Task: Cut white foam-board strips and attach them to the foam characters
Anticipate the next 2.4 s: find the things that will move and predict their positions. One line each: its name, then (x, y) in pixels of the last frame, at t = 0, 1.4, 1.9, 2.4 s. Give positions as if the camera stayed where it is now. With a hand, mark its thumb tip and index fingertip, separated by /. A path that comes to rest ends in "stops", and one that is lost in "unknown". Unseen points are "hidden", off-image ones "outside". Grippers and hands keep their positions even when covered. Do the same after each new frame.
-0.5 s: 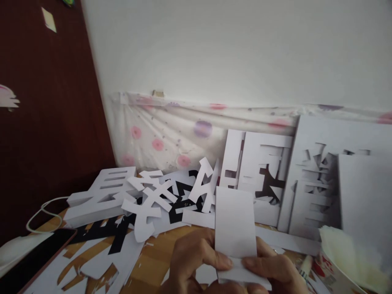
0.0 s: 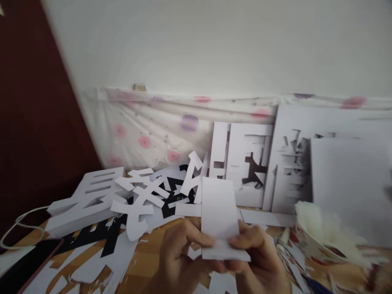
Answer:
white foam-board strip with end piece: (220, 219) (231, 235) (222, 224) (215, 216)
left hand: (225, 268)/(212, 254) (219, 287)/(215, 274) unknown
right hand: (234, 267)/(236, 255) outside/(254, 287) unknown

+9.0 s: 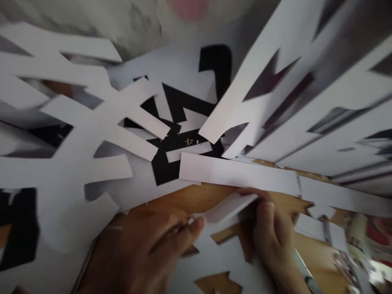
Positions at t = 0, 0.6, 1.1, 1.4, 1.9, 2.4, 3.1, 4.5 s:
white foam-board strip with end piece: (227, 211) (218, 245) (232, 239) (236, 241) (236, 236) (229, 269) stops
left hand: (183, 236)/(202, 223) (212, 256)/(206, 232) (225, 244)/(220, 223) (229, 247)/(223, 225) (229, 243)/(223, 219) unknown

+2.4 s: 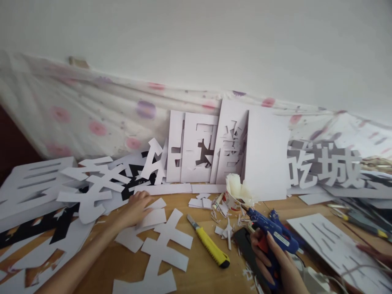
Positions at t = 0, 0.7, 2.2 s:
blue hot glue gun: (272, 234) (261, 243) (238, 229)
small white foam scrap: (227, 233) (221, 231) (214, 204)
right hand: (263, 230)/(253, 234) (248, 236)/(245, 241) (240, 227)/(229, 238)

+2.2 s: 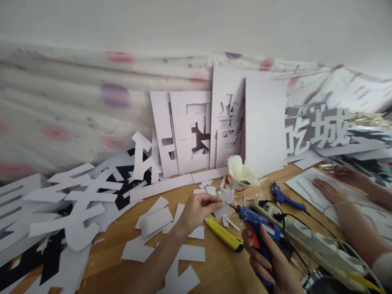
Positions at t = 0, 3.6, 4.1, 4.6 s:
blue hot glue gun: (259, 229) hidden hidden (274, 247)
small white foam scrap: (225, 203) (244, 216) (232, 202) (246, 206)
left hand: (227, 203)/(223, 202) (232, 216)/(234, 221) (225, 204)/(228, 206) (245, 209)/(240, 208)

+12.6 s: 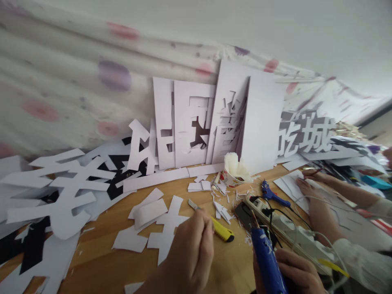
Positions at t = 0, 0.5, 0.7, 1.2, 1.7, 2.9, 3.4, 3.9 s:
blue hot glue gun: hidden hidden hidden (247, 288) (231, 286) (224, 283) outside outside

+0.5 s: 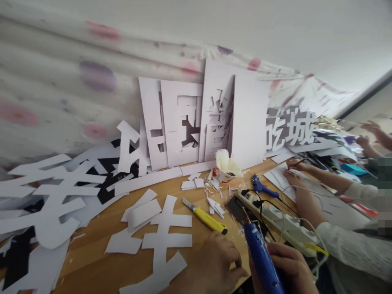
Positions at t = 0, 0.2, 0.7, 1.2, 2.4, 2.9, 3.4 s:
blue hot glue gun: hidden hidden (234, 273) (219, 274) (213, 271) (217, 285) (212, 283)

